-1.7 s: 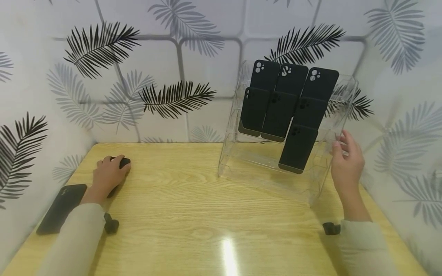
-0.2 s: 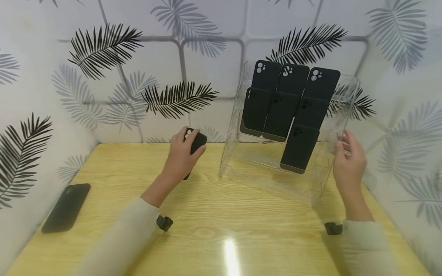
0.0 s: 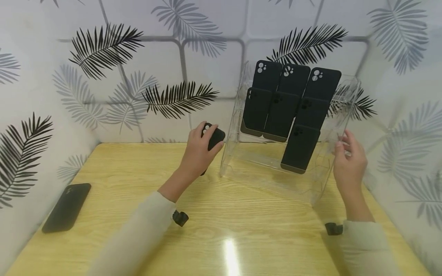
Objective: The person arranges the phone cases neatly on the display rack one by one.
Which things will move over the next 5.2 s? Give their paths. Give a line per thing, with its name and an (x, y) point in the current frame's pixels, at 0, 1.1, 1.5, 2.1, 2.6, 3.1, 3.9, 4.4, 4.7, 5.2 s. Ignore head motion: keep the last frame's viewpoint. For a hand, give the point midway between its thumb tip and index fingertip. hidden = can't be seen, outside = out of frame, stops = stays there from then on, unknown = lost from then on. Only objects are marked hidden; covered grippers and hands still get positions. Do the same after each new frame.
black phone case: (208, 148) (260, 134) (267, 133) (273, 140) stops
left hand: (222, 135) (268, 118) (271, 118) (280, 126) (282, 126) (281, 125) (247, 133) (206, 139) (180, 148) (134, 161)

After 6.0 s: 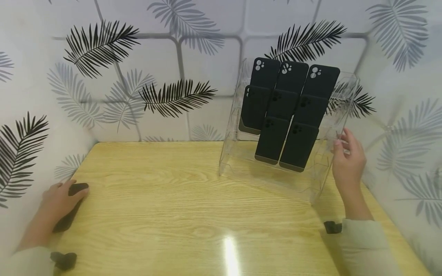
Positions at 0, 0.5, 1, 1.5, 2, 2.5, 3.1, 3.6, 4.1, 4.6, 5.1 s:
black phone case: (66, 208) (68, 207) (78, 201) (93, 194) (120, 185) (151, 173) (185, 154) (213, 136) (236, 121) (247, 118) (246, 129)
left hand: (93, 180) (95, 181) (102, 174) (114, 167) (138, 160) (167, 151) (198, 135) (223, 118) (243, 105) (252, 104) (254, 114)

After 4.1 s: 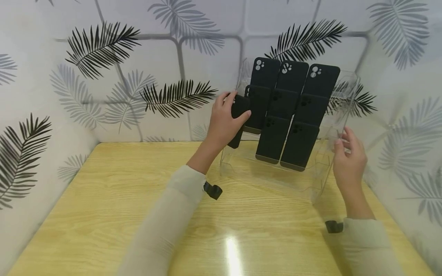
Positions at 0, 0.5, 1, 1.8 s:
black phone case: (235, 121) (247, 118) (247, 128) (247, 135)
left hand: (243, 104) (252, 104) (254, 114) (255, 119)

